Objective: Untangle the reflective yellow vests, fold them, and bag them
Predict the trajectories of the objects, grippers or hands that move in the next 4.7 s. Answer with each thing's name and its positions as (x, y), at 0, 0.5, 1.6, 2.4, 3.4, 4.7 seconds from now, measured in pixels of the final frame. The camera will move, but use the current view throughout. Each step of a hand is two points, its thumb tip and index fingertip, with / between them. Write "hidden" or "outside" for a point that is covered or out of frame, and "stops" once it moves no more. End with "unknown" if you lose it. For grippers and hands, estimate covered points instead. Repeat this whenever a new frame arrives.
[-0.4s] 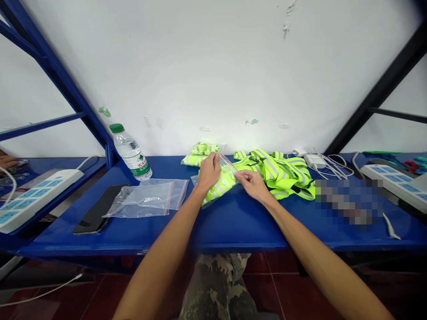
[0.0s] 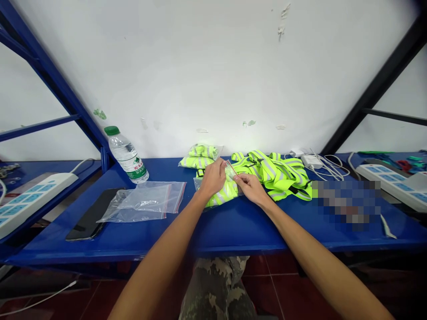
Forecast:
folded yellow vest in a clear zip bag: (222, 187) (234, 181) (230, 188) (220, 188) (224, 157) hidden
stack of empty clear zip bags: (145, 201) (145, 201) (145, 201) (163, 202) (189, 197) (182, 199)
tangled bunch of reflective yellow vests: (276, 174) (276, 174) (276, 174) (276, 174) (276, 174) (261, 180)
left hand: (226, 163)/(228, 169) (232, 169)/(229, 174) (230, 172)/(227, 181) (200, 198)/(196, 191) (218, 193)/(215, 190) (234, 165)/(232, 152)
right hand: (233, 177)/(239, 187) (245, 167)/(242, 174) (232, 172)/(232, 177) (217, 202)/(216, 184) (226, 158)/(225, 152) (248, 184)/(251, 162)

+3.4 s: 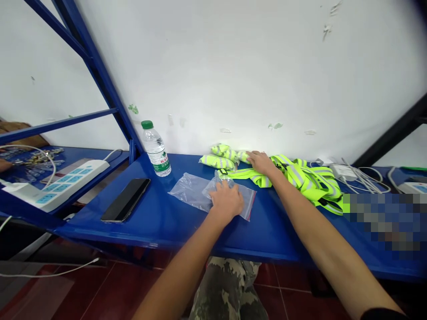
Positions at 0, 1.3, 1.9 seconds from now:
tangled bunch of reflective yellow vests: (302, 180) (287, 186) (263, 168)
left hand: (241, 193)/(237, 190) (262, 166)/(260, 153) (229, 131)/(225, 131)
right hand: (248, 159)/(246, 152) (277, 188)/(281, 164) (281, 190)/(293, 168)

